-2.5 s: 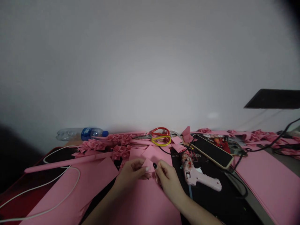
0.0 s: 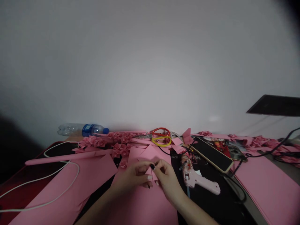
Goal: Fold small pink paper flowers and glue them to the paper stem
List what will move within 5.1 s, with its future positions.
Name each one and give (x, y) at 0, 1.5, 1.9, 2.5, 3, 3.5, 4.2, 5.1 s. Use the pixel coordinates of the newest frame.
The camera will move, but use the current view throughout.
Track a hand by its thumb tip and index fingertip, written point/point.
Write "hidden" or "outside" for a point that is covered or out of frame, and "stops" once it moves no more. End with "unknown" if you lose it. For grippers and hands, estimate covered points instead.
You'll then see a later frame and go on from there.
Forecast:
small folded pink paper: (151, 173) (150, 169) (150, 170) (149, 171) (148, 171) (150, 170) (152, 170) (151, 164)
left hand: (155, 178)/(157, 167) (156, 171)/(153, 166) (151, 167)/(153, 168) (146, 165)/(147, 171) (145, 165)/(148, 170) (145, 163)/(146, 169) (151, 166)/(149, 171) (151, 166)/(143, 169)
right hand: (151, 163)/(157, 172) (152, 164)/(155, 172) (152, 163)/(156, 171) (150, 164)/(153, 172) (150, 165)/(154, 173) (152, 162)/(153, 172) (155, 165)/(160, 175) (158, 164)/(162, 161)

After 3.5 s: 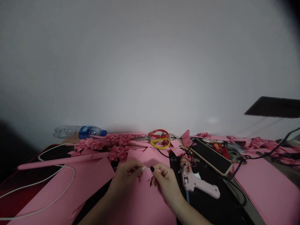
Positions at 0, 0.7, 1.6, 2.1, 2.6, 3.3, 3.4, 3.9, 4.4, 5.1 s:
small folded pink paper: (148, 174) (151, 174) (149, 168) (148, 170) (147, 169) (144, 167) (144, 167) (146, 166) (150, 170) (149, 177)
left hand: (144, 167)/(144, 173) (149, 169)/(147, 175) (149, 170)/(141, 173) (152, 170)/(152, 167) (149, 166)/(147, 170) (148, 166)/(147, 169) (149, 168)/(148, 170) (149, 170)/(145, 172) (152, 176)/(150, 174) (156, 184)/(155, 174)
right hand: (151, 166)/(152, 176) (153, 168)/(158, 179) (157, 167)/(160, 164) (156, 168)/(158, 174) (156, 171)/(147, 169) (155, 176)/(143, 173) (156, 176)/(144, 173) (162, 164)/(162, 160) (149, 170)/(153, 192) (150, 170)/(153, 188)

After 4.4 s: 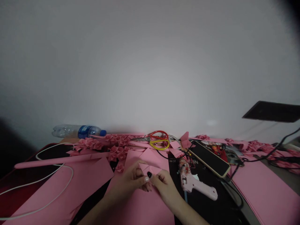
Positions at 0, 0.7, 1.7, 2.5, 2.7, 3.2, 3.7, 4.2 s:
small folded pink paper: (149, 171) (148, 178) (150, 170) (146, 173) (146, 174) stops
left hand: (151, 177)/(149, 175) (155, 185)/(154, 175) (152, 170)/(146, 171) (149, 174)/(147, 169) (151, 176)/(148, 171) (152, 174)/(148, 174) (155, 179)/(149, 168) (152, 177)/(148, 168)
right hand: (148, 171)/(152, 193) (149, 171)/(152, 189) (151, 168)/(159, 175) (149, 172)/(152, 182) (151, 170)/(154, 180) (150, 170)/(154, 176) (151, 168)/(154, 176) (152, 166)/(155, 173)

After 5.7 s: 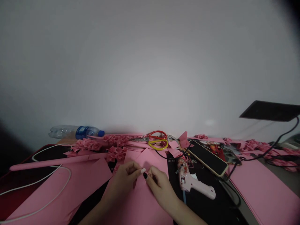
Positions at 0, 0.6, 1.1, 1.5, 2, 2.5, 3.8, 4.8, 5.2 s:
left hand: (145, 168)/(140, 175) (145, 168)/(140, 178) (147, 170)/(143, 176) (147, 169)/(143, 175) (146, 170)/(144, 172) (143, 167)/(144, 167) (150, 174)/(149, 178) (146, 168)/(149, 170) (145, 166)/(148, 169)
right hand: (145, 174)/(150, 183) (146, 173)/(151, 184) (147, 173)/(153, 182) (147, 172)/(153, 182) (147, 173)/(153, 183) (147, 172)/(152, 182) (149, 166)/(153, 175) (151, 174)/(140, 170) (152, 179)/(140, 174)

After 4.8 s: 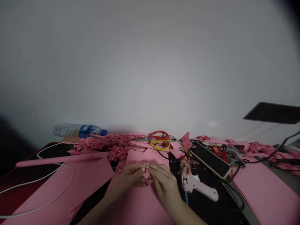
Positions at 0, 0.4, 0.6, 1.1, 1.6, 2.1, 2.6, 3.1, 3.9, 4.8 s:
left hand: (149, 168)/(151, 170) (148, 166)/(150, 169) (150, 171)/(151, 172) (153, 180)/(149, 181) (151, 183)/(149, 182) (154, 182)/(148, 181) (152, 180)/(149, 179) (150, 177)/(145, 175) (150, 176)/(144, 173) (150, 180)/(145, 176)
right hand: (154, 174)/(143, 170) (154, 179)/(142, 174) (155, 175)/(146, 170) (150, 171)/(153, 180) (150, 174)/(153, 183) (150, 174)/(152, 181) (148, 173)/(152, 182) (148, 174)/(153, 183) (148, 174)/(152, 182) (150, 170)/(153, 182)

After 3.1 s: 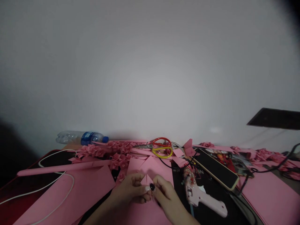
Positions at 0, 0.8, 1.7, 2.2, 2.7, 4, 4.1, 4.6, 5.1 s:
small folded pink paper: (147, 182) (146, 182) (146, 184) (147, 188) (148, 192) (149, 182) stops
left hand: (152, 188)/(147, 186) (152, 187)/(146, 184) (152, 192)/(147, 188) (152, 197)/(146, 190) (154, 208)/(152, 186) (151, 184)/(150, 176) (150, 182)/(149, 175) (152, 181)/(150, 173) (152, 183)/(154, 178)
right hand: (150, 185)/(155, 196) (150, 185)/(154, 194) (152, 181)/(156, 194) (150, 185)/(156, 196) (146, 184)/(155, 196) (155, 184)/(147, 171) (155, 183)/(148, 169) (156, 179)/(149, 175) (157, 181)/(151, 179)

